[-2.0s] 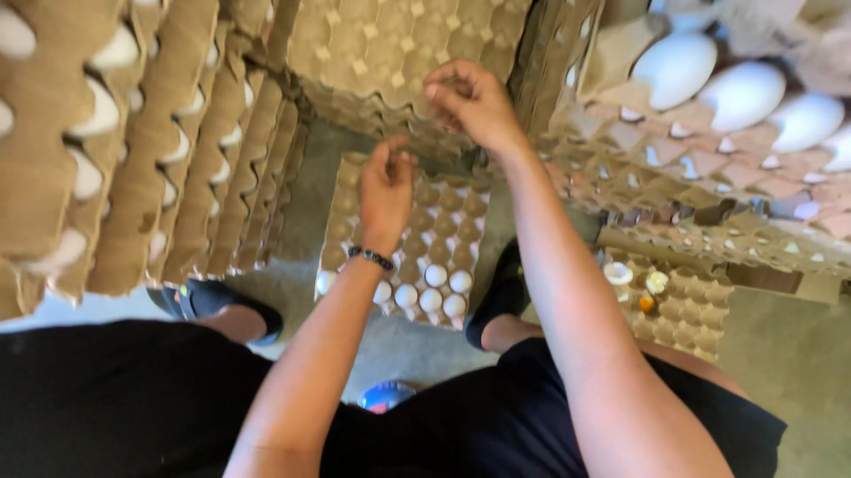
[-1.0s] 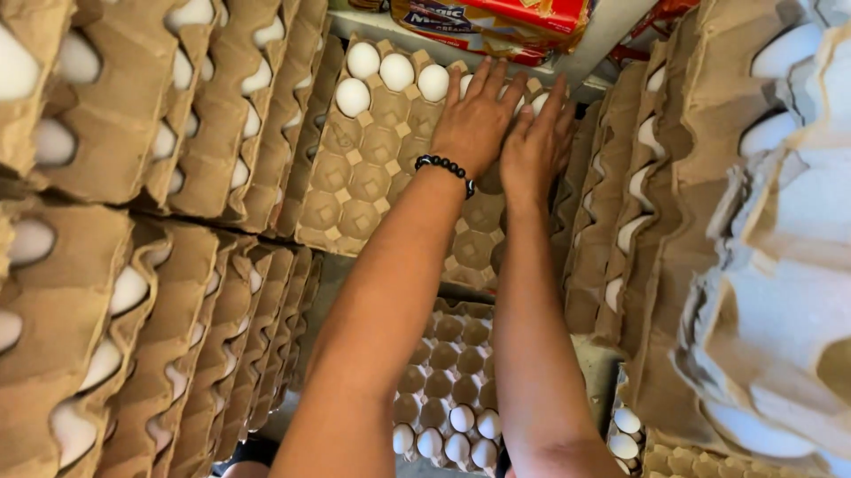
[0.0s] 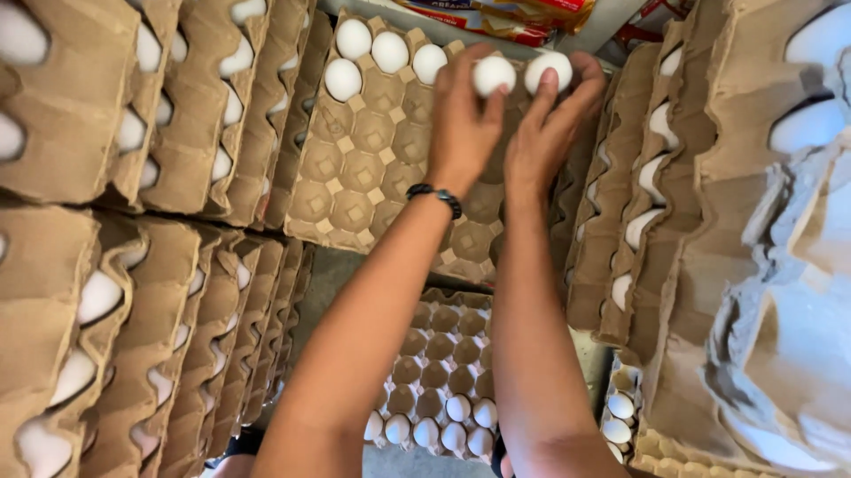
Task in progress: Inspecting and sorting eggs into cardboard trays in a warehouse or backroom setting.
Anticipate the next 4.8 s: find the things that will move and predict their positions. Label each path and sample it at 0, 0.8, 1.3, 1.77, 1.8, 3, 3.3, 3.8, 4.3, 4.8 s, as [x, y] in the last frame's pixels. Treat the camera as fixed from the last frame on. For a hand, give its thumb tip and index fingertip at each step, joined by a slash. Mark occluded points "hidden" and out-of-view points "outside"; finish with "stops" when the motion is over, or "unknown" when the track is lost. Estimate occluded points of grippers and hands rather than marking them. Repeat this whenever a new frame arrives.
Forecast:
white egg: [493, 76] [355, 315] [367, 383] [390, 388] [391, 388] [390, 402] stops
white egg: [548, 73] [409, 283] [410, 359] hidden hidden [418, 407] stops
white egg: [429, 64] hidden hidden hidden hidden hidden hidden hidden hidden [403, 70]
white egg: [458, 65] [458, 65] [458, 65] [458, 65] [458, 65] [458, 65] [458, 65] [458, 65] [448, 79] [463, 71]
left hand: [503, 88]/[489, 49] [320, 306]/[361, 302] [381, 383]/[369, 365] [399, 400]/[388, 378] [400, 399]/[389, 377] [373, 356]/[361, 338] [382, 222]/[382, 200] [412, 98]/[425, 41] [418, 78]/[424, 47] [412, 85]/[388, 42]
right hand: [552, 71]/[576, 56] [429, 244]/[383, 246] [408, 365]/[395, 347] [420, 381]/[414, 366] [421, 377]/[412, 363] [375, 322]/[382, 301] [456, 143]/[467, 122] [456, 111]/[453, 45] [450, 112]/[453, 53] [456, 87]/[476, 51]

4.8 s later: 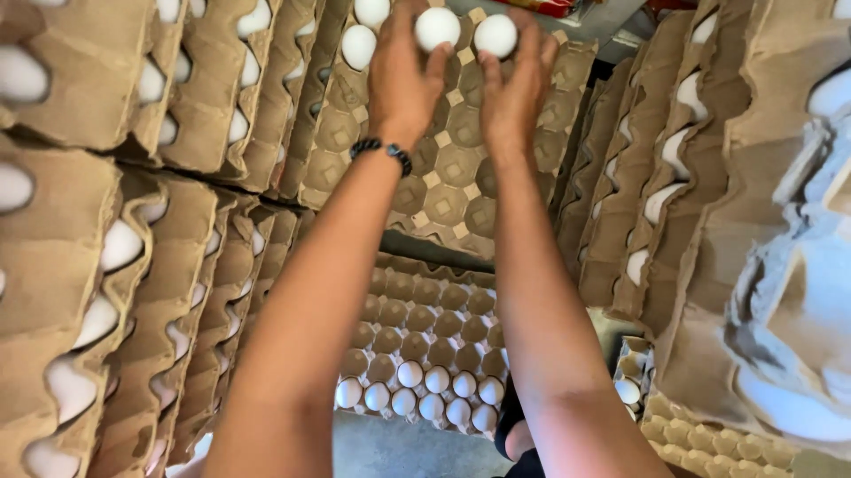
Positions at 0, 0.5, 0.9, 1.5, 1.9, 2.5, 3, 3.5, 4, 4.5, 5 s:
white egg: [436, 29] [381, 168] [366, 333] [322, 393] [330, 376] [341, 381] [344, 377] [343, 376] [350, 384] [357, 392] [357, 392]
white egg: [495, 36] [477, 123] [439, 288] [391, 354] [369, 358] [373, 366] [371, 370] [370, 369] [378, 398] stops
left hand: [443, 48]/outside [353, 163]/[376, 153] [341, 321]/[372, 295] [327, 380]/[329, 365] [313, 373]/[324, 362] [354, 383]/[332, 371] [355, 383]/[337, 370] [350, 383]/[335, 374] [347, 376]/[330, 362] [360, 185]/[348, 162] [369, 58]/outside
right hand: [486, 53]/[511, 14] [512, 138]/[479, 114] [465, 264]/[414, 246] [378, 351]/[370, 337] [362, 357]/[355, 336] [380, 373]/[367, 334] [401, 362]/[364, 342] [396, 366]/[364, 340] [391, 291]/[393, 283] [445, 131]/[449, 112] [414, 64]/outside

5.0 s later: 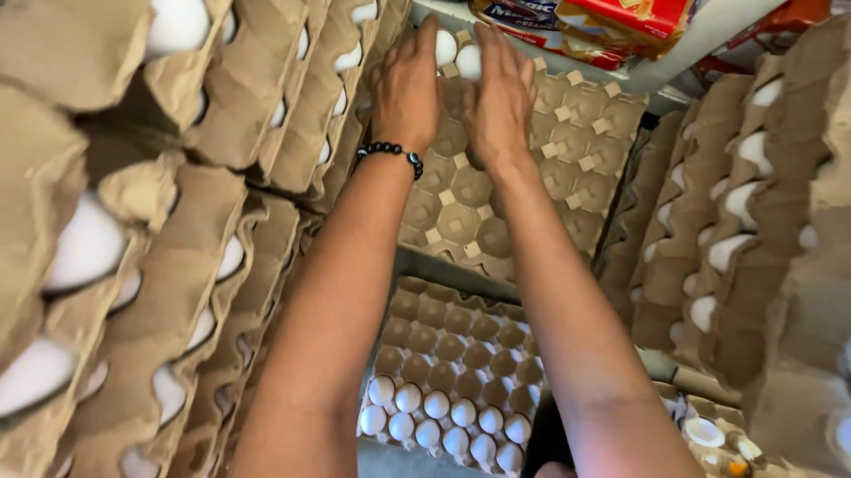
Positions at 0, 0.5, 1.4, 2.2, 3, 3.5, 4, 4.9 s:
white egg: [444, 46] [449, 48] [426, 192] [365, 367] [376, 361] [375, 362] [378, 365] [383, 371]
white egg: [469, 61] [469, 70] [512, 148] [405, 363] [399, 363] [407, 371] stops
white egg: [418, 134] [418, 134] [418, 134] hidden hidden hidden hidden [424, 96]
left hand: [433, 77]/[429, 17] [446, 58]/[444, 41] [396, 193]/[401, 177] [377, 366]/[352, 349] [380, 370]/[370, 353] [382, 369]/[370, 350] [392, 319]/[387, 305] [433, 107]/[415, 79]
right hand: [473, 86]/[482, 22] [469, 96]/[470, 44] [543, 147]/[513, 125] [397, 378]/[400, 353] [402, 382]/[402, 355] [408, 337]/[416, 323] [481, 251]/[480, 249] [445, 111]/[443, 69]

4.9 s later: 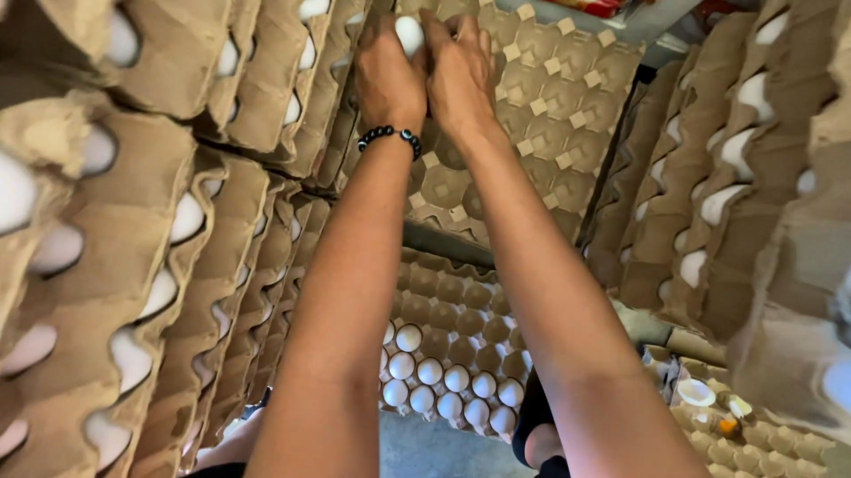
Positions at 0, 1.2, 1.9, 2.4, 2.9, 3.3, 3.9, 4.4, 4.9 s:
white egg: [408, 35] [442, 352] outside outside outside outside outside outside [474, 379]
left hand: [420, 51]/[399, 20] [403, 298]/[416, 252] outside/[590, 471] outside/[583, 474] outside/[554, 469] outside/[555, 446] outside/[545, 437] [496, 431]/[491, 387] [443, 352]/[448, 323]
right hand: [433, 54]/[428, 6] [472, 316]/[442, 253] outside outside outside outside outside [527, 449]/[504, 407] [479, 360]/[467, 325]

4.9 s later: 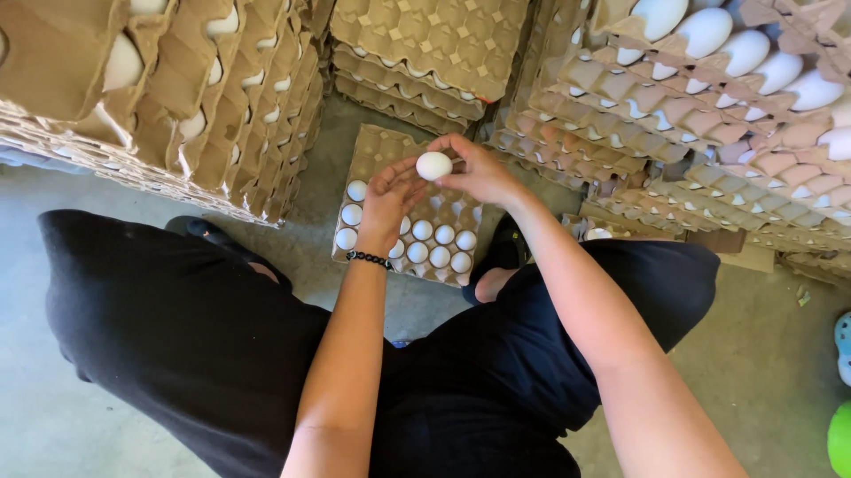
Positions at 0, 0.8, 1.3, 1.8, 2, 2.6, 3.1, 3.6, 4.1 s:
white egg: [433, 166] [421, 170] [406, 191] [404, 195] [403, 192] [405, 214] stops
brown cardboard egg tray: [428, 33] [428, 33] [428, 33] [428, 33] [428, 33] [428, 33] [428, 33] [426, 12] outside
left hand: [408, 181]/[414, 160] [393, 179]/[401, 163] [388, 181]/[401, 191] [372, 179]/[393, 190] [375, 178]/[393, 189] [392, 180]/[395, 187] [408, 100]/[408, 100] [415, 16]/[419, 32] [466, 27]/[443, 15]
right hand: [438, 183]/[429, 150] [420, 180]/[419, 155] [407, 196]/[404, 181] [405, 174]/[405, 182] [404, 188]/[401, 188] [417, 172]/[414, 158] [482, 115]/[496, 85] [510, 106]/[502, 94] [507, 112]/[500, 102]

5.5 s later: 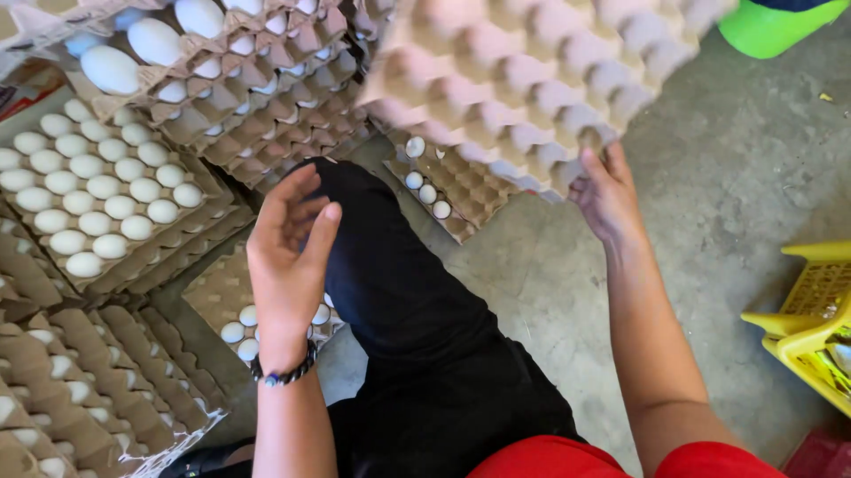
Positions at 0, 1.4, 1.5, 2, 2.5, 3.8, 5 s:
brown cardboard egg tray: [539, 73] [487, 209] [487, 209] [487, 209] [487, 209] hidden hidden
white egg: [162, 210] [162, 210] [162, 210] [162, 210] [162, 210] [110, 261] [146, 291]
white egg: [187, 195] [187, 195] [187, 195] [187, 195] [187, 195] [146, 201] [156, 227]
left hand: [335, 209]/[307, 169] [222, 177]/[213, 171] [217, 165]/[205, 159] [218, 280]/[203, 272] [162, 259]/[147, 258] [73, 291]/[92, 275] [81, 328]/[101, 291]
right hand: [586, 152]/[590, 123] [352, 117]/[343, 107] [356, 110]/[349, 95] [158, 226]/[139, 205] [166, 205]/[141, 181] [97, 207]/[102, 204] [82, 252]/[84, 253]

